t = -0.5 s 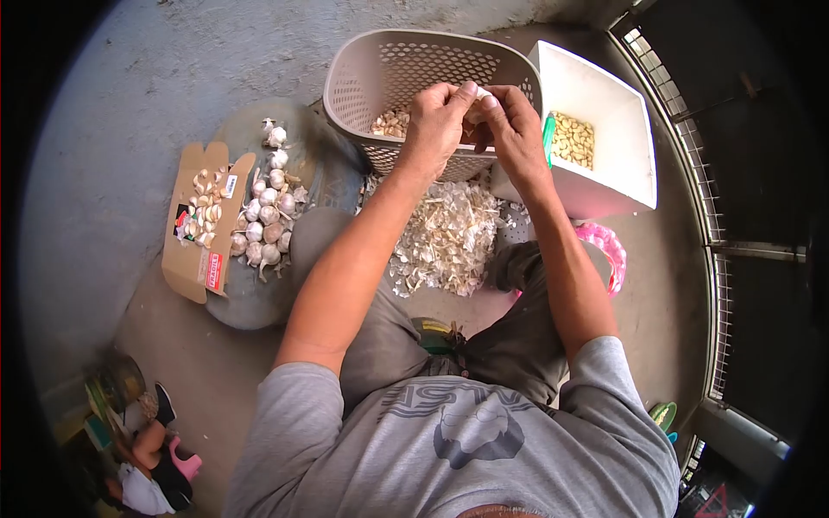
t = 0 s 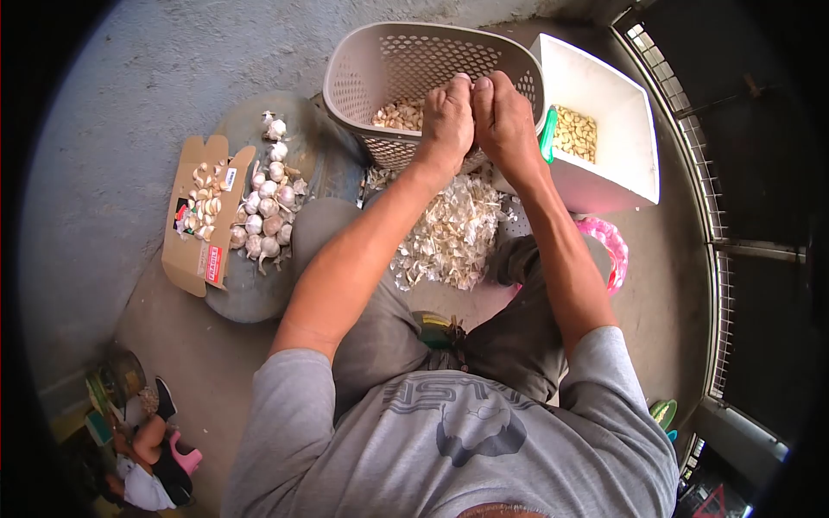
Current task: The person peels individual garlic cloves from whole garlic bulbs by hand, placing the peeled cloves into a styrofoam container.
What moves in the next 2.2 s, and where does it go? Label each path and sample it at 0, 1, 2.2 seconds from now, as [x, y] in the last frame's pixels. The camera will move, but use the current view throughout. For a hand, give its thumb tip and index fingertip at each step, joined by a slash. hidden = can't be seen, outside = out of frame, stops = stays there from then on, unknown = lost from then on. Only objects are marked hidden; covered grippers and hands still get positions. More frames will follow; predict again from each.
left hand: [460, 76]/[480, 97] [473, 89]/[494, 110] [487, 88]/[501, 121]
right hand: [478, 79]/[484, 95] [482, 97]/[490, 95] [516, 100]/[504, 114]

